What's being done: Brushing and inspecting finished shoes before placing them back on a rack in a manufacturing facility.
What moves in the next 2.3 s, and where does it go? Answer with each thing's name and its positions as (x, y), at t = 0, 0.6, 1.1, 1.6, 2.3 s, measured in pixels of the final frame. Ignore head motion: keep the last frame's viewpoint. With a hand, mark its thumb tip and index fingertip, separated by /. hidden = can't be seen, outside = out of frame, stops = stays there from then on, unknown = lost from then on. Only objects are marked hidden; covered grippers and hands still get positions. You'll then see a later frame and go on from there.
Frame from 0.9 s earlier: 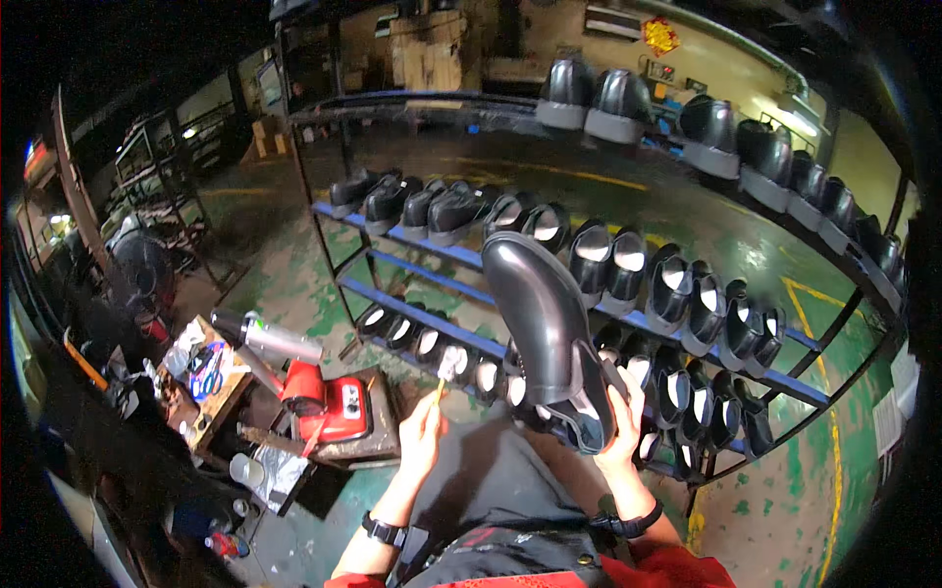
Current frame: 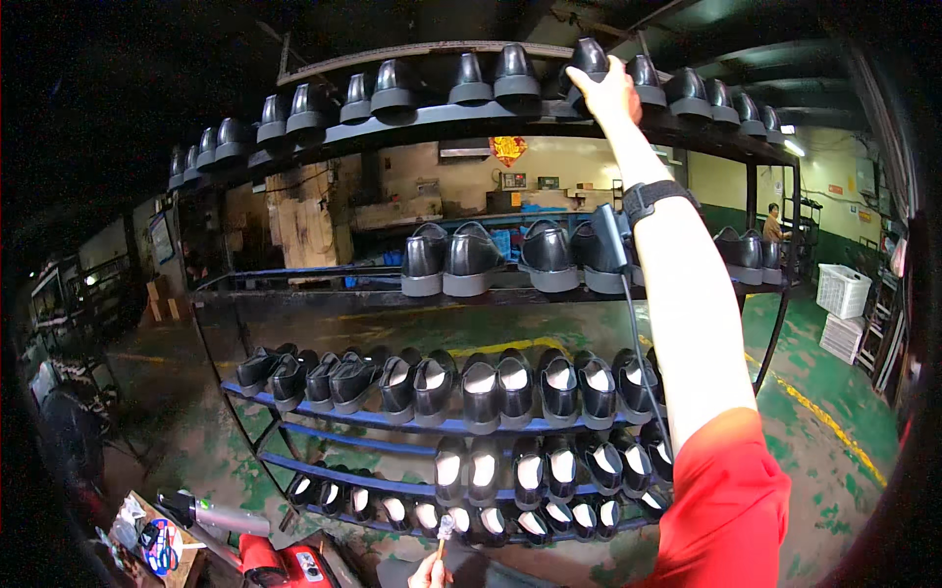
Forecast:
black leather shoe: (587, 71) (578, 74) (558, 88) (558, 88) hidden
black leather shoe: (515, 76) (515, 76) (523, 67) (576, 185) (393, 546)
small wooden-handled brush: (443, 541) (449, 546) (452, 548) (442, 563) (317, 579)
left hand: (436, 561)/(440, 553) (439, 569)/(447, 563) (448, 570)/(450, 562) (445, 579)/(439, 568) (334, 585)/(345, 577)
right hand: (569, 71)/(613, 56) (573, 89)/(613, 66) (508, 74)/(546, 54) (646, 235)/(674, 197) (431, 529)/(423, 508)

